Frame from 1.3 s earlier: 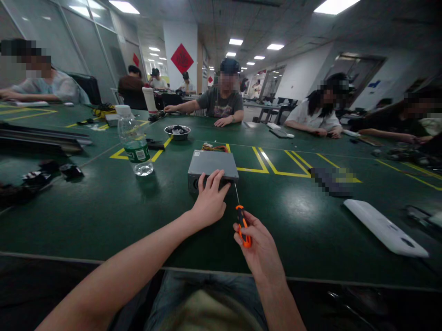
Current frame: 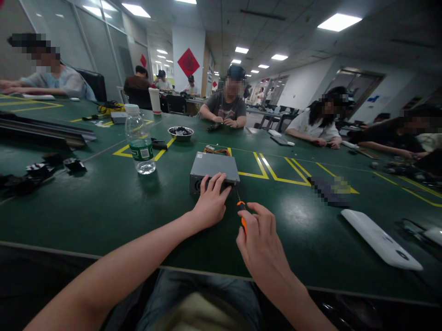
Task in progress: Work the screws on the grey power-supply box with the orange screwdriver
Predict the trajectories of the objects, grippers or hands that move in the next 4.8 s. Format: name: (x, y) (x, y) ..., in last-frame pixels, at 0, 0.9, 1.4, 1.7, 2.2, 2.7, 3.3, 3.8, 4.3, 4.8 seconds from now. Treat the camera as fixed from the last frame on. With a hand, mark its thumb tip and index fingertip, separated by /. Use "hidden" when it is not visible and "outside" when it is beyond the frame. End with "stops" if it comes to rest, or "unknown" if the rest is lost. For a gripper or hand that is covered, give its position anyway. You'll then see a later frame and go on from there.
orange and black screwdriver: (243, 213) (248, 208) (255, 204) (252, 209) (253, 207) (250, 212) (246, 214) (250, 211) stops
left hand: (221, 203)/(231, 188) (220, 198)/(232, 187) (221, 199)/(232, 187) (224, 200)/(236, 189) (225, 203)/(238, 188) (226, 202)/(237, 189) (228, 202)/(238, 188) (226, 198)/(233, 191) (223, 188)/(228, 181) (226, 197)/(237, 190)
right hand: (244, 225)/(240, 213) (246, 211)/(242, 209) (252, 209)/(248, 212) (246, 215)/(239, 209) (249, 213)/(243, 207) (243, 220)/(238, 215) (238, 223)/(236, 220) (246, 230)/(242, 219) (247, 220)/(245, 218) (245, 211)/(250, 215)

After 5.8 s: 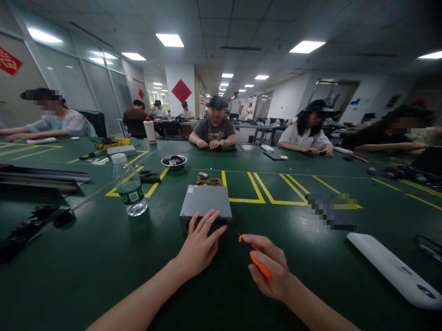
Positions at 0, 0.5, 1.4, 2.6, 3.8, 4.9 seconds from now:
orange and black screwdriver: (252, 252) (252, 247) (254, 250) (244, 259) (244, 259) (246, 267)
left hand: (215, 240)/(226, 228) (216, 242)/(226, 229) (218, 239)/(228, 228) (217, 240)/(228, 227) (220, 244)/(229, 228) (221, 247)/(228, 228)
right hand: (254, 267)/(248, 261) (256, 259)/(250, 256) (256, 266)/(253, 264) (242, 263)/(239, 267) (238, 262)/(241, 268) (243, 270)/(242, 275)

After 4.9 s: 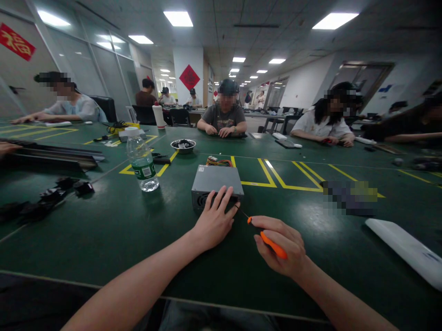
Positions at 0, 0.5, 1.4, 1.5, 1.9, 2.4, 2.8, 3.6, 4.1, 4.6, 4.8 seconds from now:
orange and black screwdriver: (261, 234) (256, 233) (245, 229) (244, 230) (240, 231) (239, 231) (238, 233) (239, 232) (238, 231) (236, 230) (235, 229)
left hand: (233, 220)/(240, 204) (228, 220)/(236, 207) (224, 220)/(230, 212) (224, 218)/(228, 213) (223, 221)/(232, 209) (225, 220)/(236, 202) (228, 218)/(236, 200) (226, 220)/(236, 201) (222, 221)/(235, 203) (218, 199)/(225, 186) (219, 200)/(227, 188)
right hand: (258, 237)/(257, 240) (252, 236)/(253, 240) (242, 236)/(241, 238) (241, 236)/(239, 240) (235, 244)/(233, 241) (234, 248)/(235, 243) (236, 257)/(233, 243) (240, 250)/(234, 240) (236, 254)/(232, 244) (236, 243)/(228, 237) (237, 240)/(230, 233)

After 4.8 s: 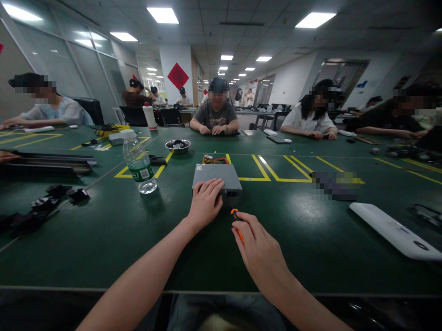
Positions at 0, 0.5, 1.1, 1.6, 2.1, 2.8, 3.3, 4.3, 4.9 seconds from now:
orange and black screwdriver: (238, 221) (241, 228) (228, 229) (237, 230) (235, 231) (233, 231) (235, 231) (261, 235) (267, 204)
left hand: (220, 196)/(226, 184) (221, 195)/(225, 186) (222, 194)/(225, 186) (222, 194)/(225, 187) (222, 194)/(225, 186) (222, 193)/(225, 186) (222, 194)/(225, 187) (222, 194)/(225, 183) (235, 209)/(240, 204)
right hand: (241, 231)/(233, 225) (239, 229)/(239, 223) (229, 221)/(223, 221) (233, 221)/(228, 220) (233, 220)/(228, 221) (232, 220)/(226, 220) (235, 219)/(231, 219) (258, 223)/(255, 223) (257, 193)/(261, 204)

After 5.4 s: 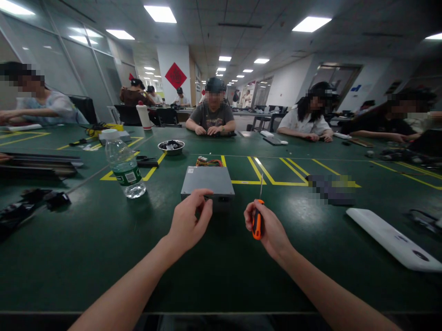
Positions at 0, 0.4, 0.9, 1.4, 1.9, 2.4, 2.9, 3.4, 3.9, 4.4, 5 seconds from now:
orange and black screwdriver: (258, 213) (268, 205) (262, 207) (256, 227) (248, 247) (246, 245) (239, 241) (244, 243) (243, 246) (241, 247) (246, 244)
left hand: (210, 202)/(212, 194) (182, 179)/(182, 167) (187, 193)/(188, 209) (220, 217)/(225, 200) (224, 219)/(227, 200) (221, 219)/(227, 200) stops
right hand: (254, 201)/(247, 211) (266, 193)/(257, 195) (251, 199)/(249, 207) (248, 212)/(245, 222) (239, 228)/(235, 239) (238, 228)/(235, 235) (238, 228)/(234, 228) (242, 235)/(238, 233) (238, 233)/(239, 236) stops

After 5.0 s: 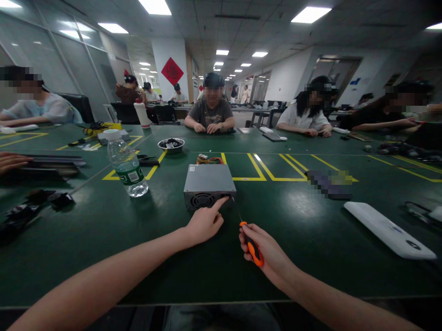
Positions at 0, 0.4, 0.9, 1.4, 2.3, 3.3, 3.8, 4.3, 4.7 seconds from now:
left hand: (221, 217)/(227, 198) (222, 213)/(228, 199) (224, 213)/(227, 200) (226, 215)/(229, 196) (229, 214)/(233, 200) (218, 203)/(225, 188) (217, 204)/(225, 188) (219, 213)/(232, 201) (219, 215)/(232, 199)
right hand: (241, 226)/(242, 232) (237, 225)/(236, 231) (242, 227)/(240, 227) (240, 228)/(238, 229) (243, 229)/(237, 229) (241, 227)/(237, 228) (241, 228)/(235, 226) (241, 227)/(235, 225) (244, 224)/(240, 224)

